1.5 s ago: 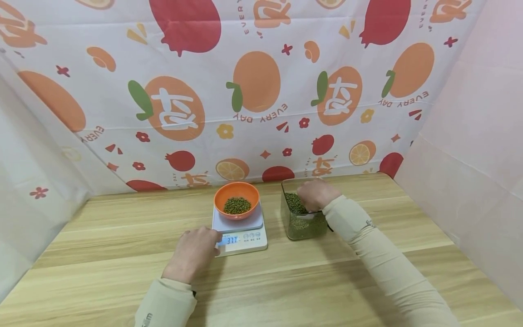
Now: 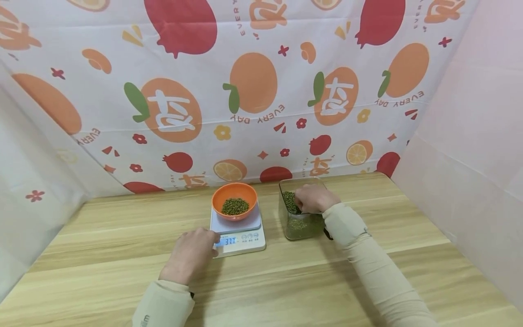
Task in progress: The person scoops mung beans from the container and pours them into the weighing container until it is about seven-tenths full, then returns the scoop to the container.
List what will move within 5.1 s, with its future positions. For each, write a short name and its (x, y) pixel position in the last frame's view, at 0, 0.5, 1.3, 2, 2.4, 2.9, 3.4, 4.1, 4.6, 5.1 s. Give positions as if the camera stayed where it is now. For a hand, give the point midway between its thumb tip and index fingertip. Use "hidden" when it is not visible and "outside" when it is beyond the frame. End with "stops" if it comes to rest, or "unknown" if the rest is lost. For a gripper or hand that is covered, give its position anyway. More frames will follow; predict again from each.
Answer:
white plastic scoop: (297, 213) (296, 211) (296, 208) (296, 204) (296, 203) (296, 199) (297, 196) (301, 194) stops
right hand: (294, 207) (294, 206) (295, 204) (296, 198) (300, 198) (302, 200) (303, 200) (307, 201) (311, 203) (311, 202)

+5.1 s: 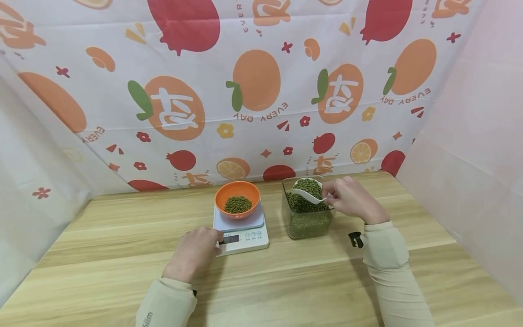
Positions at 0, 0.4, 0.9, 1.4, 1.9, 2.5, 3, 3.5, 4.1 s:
white plastic scoop: (307, 191) (308, 190) (308, 188) (305, 184) (301, 183) (295, 181) (292, 180) (283, 176) (274, 175)
right hand: (315, 201) (314, 201) (314, 199) (312, 195) (309, 193) (302, 192) (297, 191) (289, 187) (278, 184)

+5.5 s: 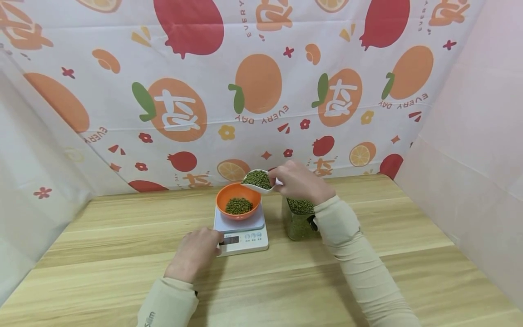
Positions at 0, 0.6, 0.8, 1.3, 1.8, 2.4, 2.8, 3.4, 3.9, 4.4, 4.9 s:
white plastic scoop: (258, 181) (253, 186) (252, 187) (252, 192) (252, 189) (255, 183) (257, 181) (257, 181) (256, 180) (257, 182) (263, 179)
right hand: (261, 189) (255, 192) (253, 194) (250, 196) (251, 190) (260, 183) (260, 179) (255, 179) (253, 179) (256, 181) (263, 182)

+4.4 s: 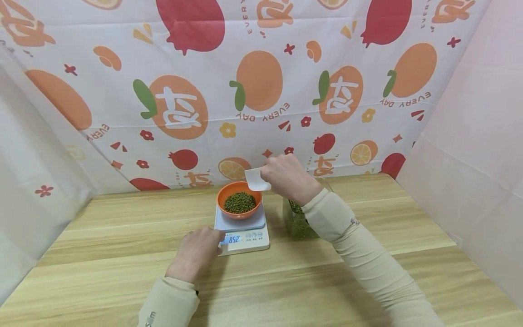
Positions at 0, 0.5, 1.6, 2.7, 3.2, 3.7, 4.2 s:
white plastic scoop: (257, 179) (263, 176) (278, 169) (291, 173) (296, 173) (303, 177) (308, 184)
right hand: (257, 179) (263, 179) (278, 177) (291, 179) (296, 176) (303, 176) (307, 180)

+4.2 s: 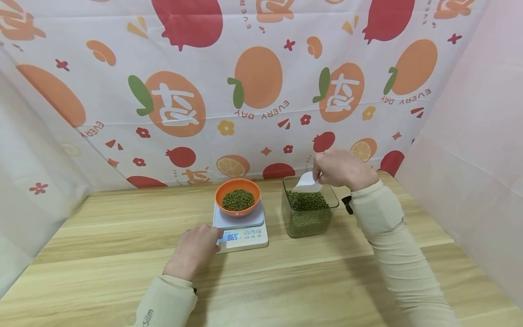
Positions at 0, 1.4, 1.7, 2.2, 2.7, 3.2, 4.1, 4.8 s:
white plastic scoop: (308, 183) (316, 198) (316, 200) (318, 202) (317, 206) (313, 208) (310, 212) (310, 212)
right hand: (307, 179) (309, 190) (312, 187) (313, 187) (310, 192) (301, 200) (301, 201) (307, 200)

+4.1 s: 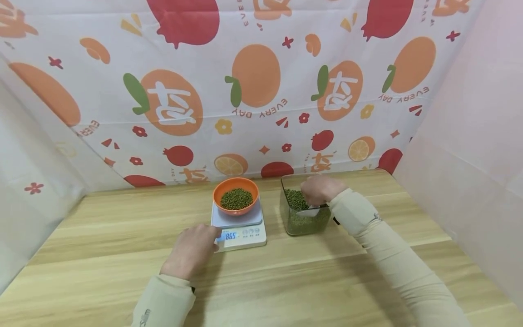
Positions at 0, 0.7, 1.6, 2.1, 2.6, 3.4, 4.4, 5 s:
white plastic scoop: (308, 211) (308, 211) (307, 210) (304, 210) (301, 209) (299, 209) (298, 208) (298, 205)

